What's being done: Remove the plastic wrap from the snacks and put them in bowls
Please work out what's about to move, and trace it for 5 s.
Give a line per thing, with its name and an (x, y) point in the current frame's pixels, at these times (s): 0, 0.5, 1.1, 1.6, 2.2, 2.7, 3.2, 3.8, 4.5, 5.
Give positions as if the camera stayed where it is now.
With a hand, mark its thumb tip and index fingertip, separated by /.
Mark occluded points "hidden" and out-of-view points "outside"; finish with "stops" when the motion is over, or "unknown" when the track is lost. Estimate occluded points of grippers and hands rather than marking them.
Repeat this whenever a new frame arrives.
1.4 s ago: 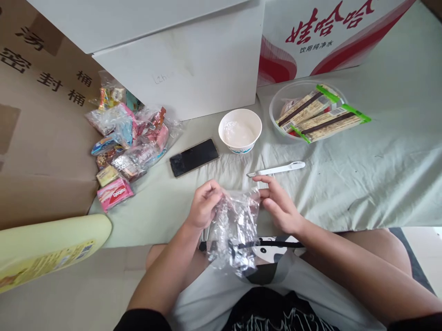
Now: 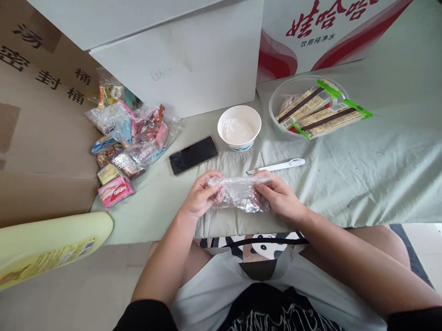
clear plastic wrap sheet: (240, 193) (238, 192) (243, 188) (241, 189) (240, 189) (241, 193) (241, 194) (243, 205) (239, 197) (212, 166)
left hand: (224, 187)/(221, 181) (225, 186)/(223, 186) (240, 195)/(241, 180) (240, 195)/(241, 184) (237, 192)/(238, 189) (238, 192)/(239, 192) (237, 193)/(238, 193) (240, 199)/(240, 200) (239, 192)/(240, 187) (209, 169)/(196, 173)
right hand: (252, 183)/(253, 185) (253, 183)/(256, 192) (246, 197)/(252, 197) (247, 201)/(245, 202) (247, 198)/(243, 198) (246, 199)/(243, 200) (246, 202)/(241, 191) (245, 203)/(243, 201) (248, 197)/(245, 200) (255, 193)/(247, 191)

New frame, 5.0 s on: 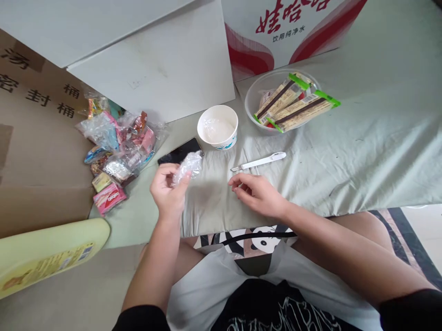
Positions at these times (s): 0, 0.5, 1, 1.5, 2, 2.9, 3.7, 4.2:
clear plastic wrap sheet: (188, 167) (204, 145) (216, 127) stops
white utility knife: (260, 162) (260, 162) (258, 164) (256, 167) (254, 163) (257, 167) (247, 168) (233, 178)
clear plastic wrap sheet: hidden hidden hidden (166, 134) (164, 124) (224, 181) (223, 182) (210, 179)
bunch of red snack packets: (144, 134) (144, 134) (144, 134) (166, 137) (166, 126) (224, 180) (224, 179) (212, 177)
left hand: (188, 171)/(176, 175) (212, 141)/(219, 139) (121, 123)/(111, 121) (163, 146)/(156, 140) (164, 132)/(164, 134) (224, 191)/(218, 183) (224, 186)/(211, 169) (214, 184)/(203, 170)
right hand: (237, 189)/(229, 188) (240, 182)/(230, 182) (267, 169)/(255, 160) (258, 166)/(254, 166) (260, 164)/(256, 163) (253, 173)/(254, 176) (232, 179)/(243, 176) (235, 183)/(226, 179)

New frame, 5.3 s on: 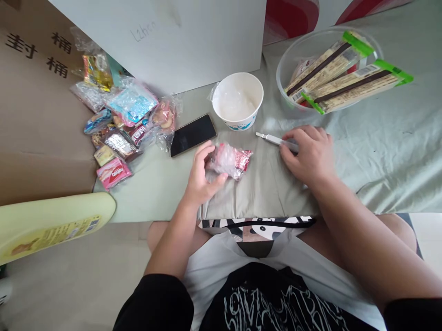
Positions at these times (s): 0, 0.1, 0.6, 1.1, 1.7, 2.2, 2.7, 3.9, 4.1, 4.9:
clear plastic wrap sheet: (229, 161) (225, 160) (217, 171) (234, 159) (230, 170) (228, 198) (218, 198) (237, 188) (233, 189) (218, 237)
bunch of red snack packets: (232, 161) (230, 161) (237, 172) (246, 156) (246, 156) (239, 171) (241, 179) (379, 1) (307, 64) (307, 64)
left hand: (223, 177)/(211, 149) (225, 185)/(211, 149) (214, 167)/(205, 155) (192, 159)/(183, 146) (206, 183)/(211, 188) (230, 187)/(228, 167) (222, 171)/(219, 178) (207, 161)/(203, 164) (207, 162)/(203, 163) (202, 194)/(201, 200)
right hand: (284, 146)/(283, 143) (282, 145)/(280, 143) (256, 173)/(241, 156) (304, 144)/(291, 141) (276, 167)/(276, 173) (255, 184)/(252, 185) (247, 189)/(232, 178) (336, 32)/outside (298, 44)/(331, 8) (234, 202)/(234, 171)

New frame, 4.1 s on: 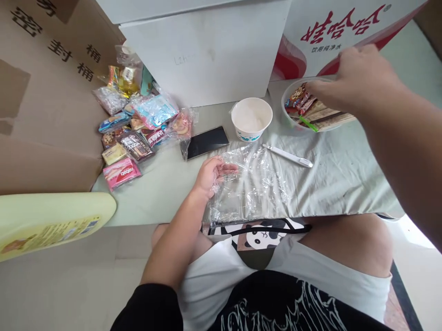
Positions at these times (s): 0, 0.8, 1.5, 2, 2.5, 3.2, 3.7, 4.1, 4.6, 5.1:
clear plastic wrap sheet: (249, 186) (237, 228) (251, 202) (253, 206) (253, 218) (265, 228) (255, 238) (256, 245) (266, 252) (265, 253)
left hand: (226, 162)/(221, 164) (224, 188)/(220, 195) (239, 179)/(236, 185) (239, 178)/(236, 183) (207, 214)/(210, 224) (232, 233)/(233, 245) (206, 233)/(213, 252) (215, 265)/(219, 257) (205, 259)/(228, 262) (214, 238)/(220, 236)
right hand: (301, 84)/(320, 67) (248, 199)/(246, 173) (274, 192)/(271, 183) (274, 191)/(271, 183) unknown

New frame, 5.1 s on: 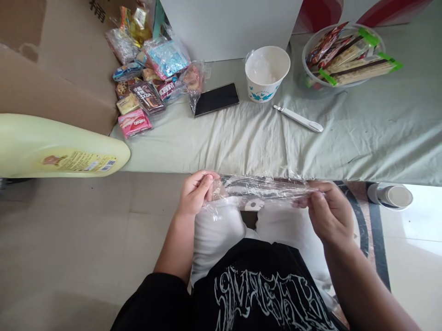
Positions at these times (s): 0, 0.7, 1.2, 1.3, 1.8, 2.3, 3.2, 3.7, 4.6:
clear plastic wrap sheet: (257, 189) (255, 185) (228, 226) (226, 225) (231, 210) (249, 169) (249, 168) (253, 171) (253, 193)
left hand: (212, 174)/(218, 178) (218, 179)/(211, 186) (245, 208)/(235, 214) (240, 214)/(230, 218) (236, 184)/(226, 189) (221, 175)/(252, 187) (232, 176)/(215, 151) (235, 185)/(244, 177) (244, 200)/(246, 202)
right hand: (313, 192)/(306, 194) (298, 188)/(301, 185) (246, 216)/(238, 213) (245, 218)/(233, 197) (246, 222)/(252, 228) (252, 189)/(262, 196) (263, 181)/(283, 156) (269, 187)/(256, 193) (265, 209)/(264, 207)

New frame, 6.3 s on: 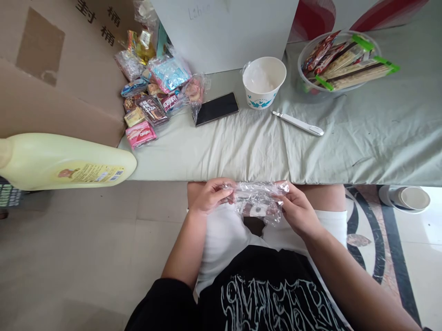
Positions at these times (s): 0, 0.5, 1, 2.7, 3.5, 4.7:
clear plastic wrap sheet: (256, 200) (253, 185) (261, 198) (260, 75) stops
wrapped blue and pink snack bundle: (169, 74) (169, 74) (169, 74) (169, 74) hidden (239, 133)
left hand: (235, 190)/(236, 190) (231, 180)/(233, 182) (264, 204)/(264, 188) (161, 89)/(182, 113) (166, 93)/(182, 108) (230, 122)/(234, 125)
right hand: (272, 191)/(273, 195) (272, 191)/(276, 195) (263, 201)/(267, 190) (216, 58)/(212, 54) unknown

